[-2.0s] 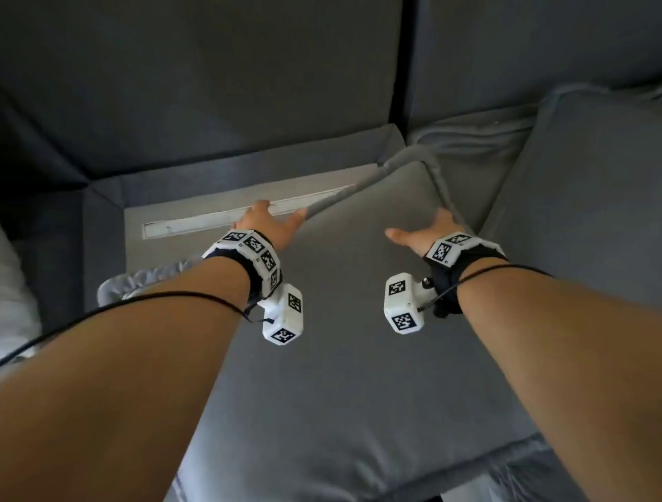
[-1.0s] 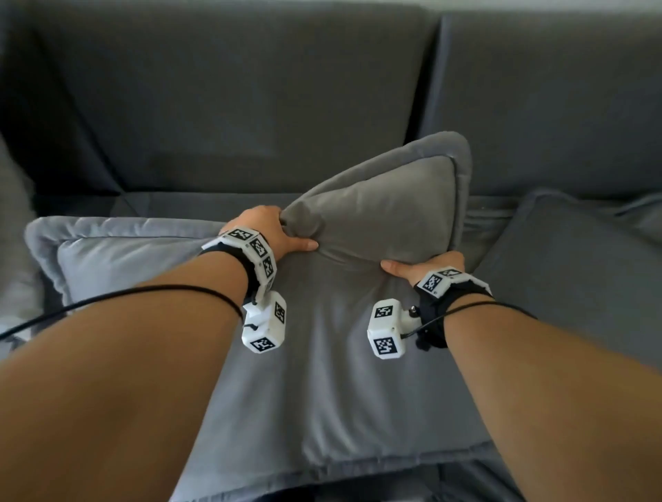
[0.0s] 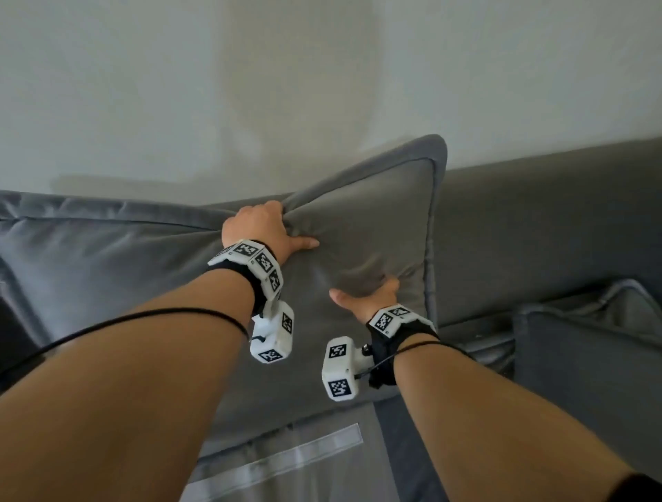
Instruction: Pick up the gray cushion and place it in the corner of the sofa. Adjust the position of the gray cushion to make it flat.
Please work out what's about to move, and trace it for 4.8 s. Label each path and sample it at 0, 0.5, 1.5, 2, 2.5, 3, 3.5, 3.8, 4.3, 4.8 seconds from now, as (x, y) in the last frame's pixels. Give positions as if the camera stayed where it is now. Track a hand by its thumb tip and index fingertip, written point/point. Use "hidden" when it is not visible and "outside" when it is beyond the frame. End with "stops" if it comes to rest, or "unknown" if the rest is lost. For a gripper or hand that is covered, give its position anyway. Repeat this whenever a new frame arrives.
gray cushion: (233, 311) (230, 301) (462, 364) stops
gray cushion: (595, 383) (595, 383) (595, 383) (595, 383) (595, 383) (584, 485) (578, 496) (580, 488) (592, 307) (542, 252)
left hand: (319, 241)/(282, 225) (314, 230)/(268, 203) outside outside outside outside/(572, 397) (603, 400)/(514, 387) (598, 367)/(535, 354) outside (593, 259)/(594, 223)
right hand: (333, 291)/(388, 278) (318, 262)/(372, 265) outside outside outside outside outside outside outside (629, 288)/(618, 299)

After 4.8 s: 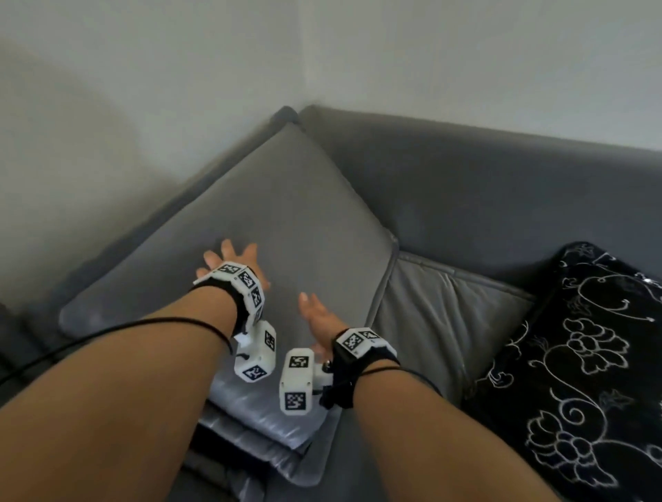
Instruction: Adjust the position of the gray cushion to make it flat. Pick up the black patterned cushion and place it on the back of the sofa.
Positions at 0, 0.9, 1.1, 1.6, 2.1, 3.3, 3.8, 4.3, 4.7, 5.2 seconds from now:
gray cushion: (259, 274) (245, 279) (211, 249) (203, 254) (187, 257) hidden hidden hidden hidden hidden
black floral patterned cushion: (590, 378) (590, 378) (590, 378) (590, 378) (590, 378) (590, 378) (590, 378) (632, 432) (647, 431) outside
left hand: (268, 279)/(253, 242) (207, 256)/(169, 253) (188, 221)/(144, 217) (182, 239)/(109, 193) (341, 223)/(299, 183) outside outside outside outside outside
right hand: (302, 293)/(315, 294) (253, 323)/(288, 325) (211, 268)/(244, 271) (221, 271)/(251, 272) (339, 246)/(365, 255) outside outside outside outside outside

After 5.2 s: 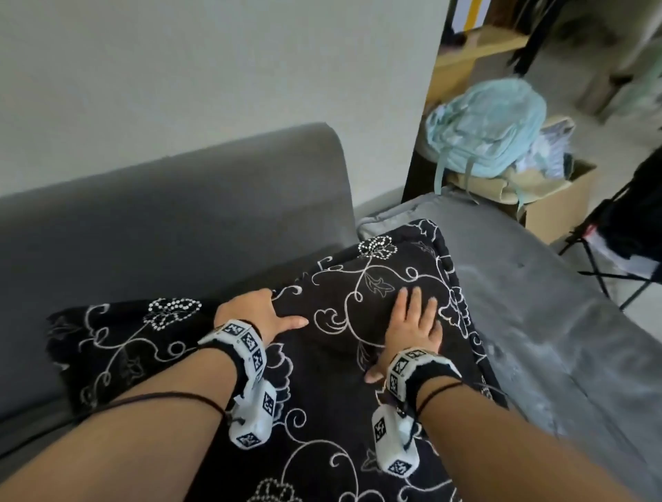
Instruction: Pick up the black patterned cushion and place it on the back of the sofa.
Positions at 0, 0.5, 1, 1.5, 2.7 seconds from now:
black floral patterned cushion: (300, 378) (150, 362) (22, 304) (55, 284) (15, 278)
left hand: (311, 317)/(276, 307) (149, 271)/(105, 270) outside outside (48, 193)/(16, 174)
right hand: (370, 371)/(407, 285) (167, 256)/(147, 212) (16, 248)/(4, 241) (47, 214)/(41, 209) (112, 228)/(101, 181)

